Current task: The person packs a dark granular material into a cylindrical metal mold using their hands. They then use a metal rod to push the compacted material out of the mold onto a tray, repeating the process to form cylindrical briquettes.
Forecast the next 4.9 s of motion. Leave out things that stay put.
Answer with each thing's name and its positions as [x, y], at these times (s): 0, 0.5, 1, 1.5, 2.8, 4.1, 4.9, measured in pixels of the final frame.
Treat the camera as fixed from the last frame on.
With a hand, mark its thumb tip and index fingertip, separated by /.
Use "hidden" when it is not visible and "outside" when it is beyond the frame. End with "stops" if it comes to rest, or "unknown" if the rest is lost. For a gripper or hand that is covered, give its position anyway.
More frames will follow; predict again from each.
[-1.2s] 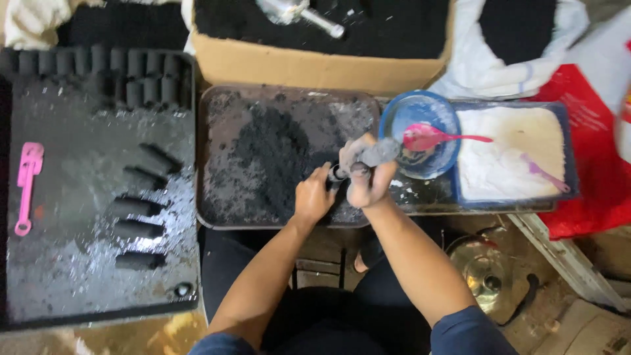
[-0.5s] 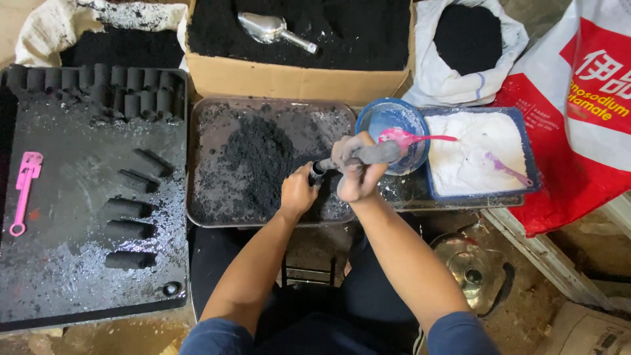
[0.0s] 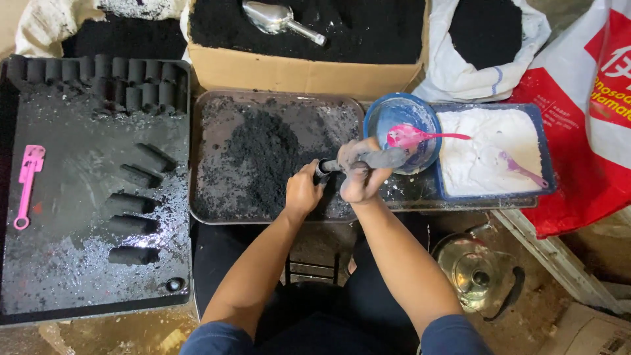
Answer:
gray metal rod: [363, 161] [360, 136] [364, 134] [383, 158] [366, 136] [375, 148] [368, 123]
right hand: [361, 169]/[357, 157] [360, 137]/[358, 114] [362, 136]/[362, 114] [388, 147]/[361, 159] [365, 138]/[356, 121] [379, 153]/[362, 151] [363, 114]/[349, 126]

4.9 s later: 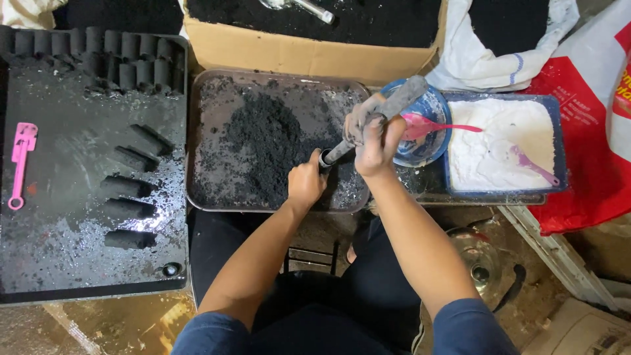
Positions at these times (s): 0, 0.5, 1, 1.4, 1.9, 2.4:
right hand: [369, 110]/[353, 121] [383, 118]/[374, 106] [376, 118]/[374, 90] [369, 109]/[356, 100] [373, 140]/[358, 116] [366, 120]/[354, 128]

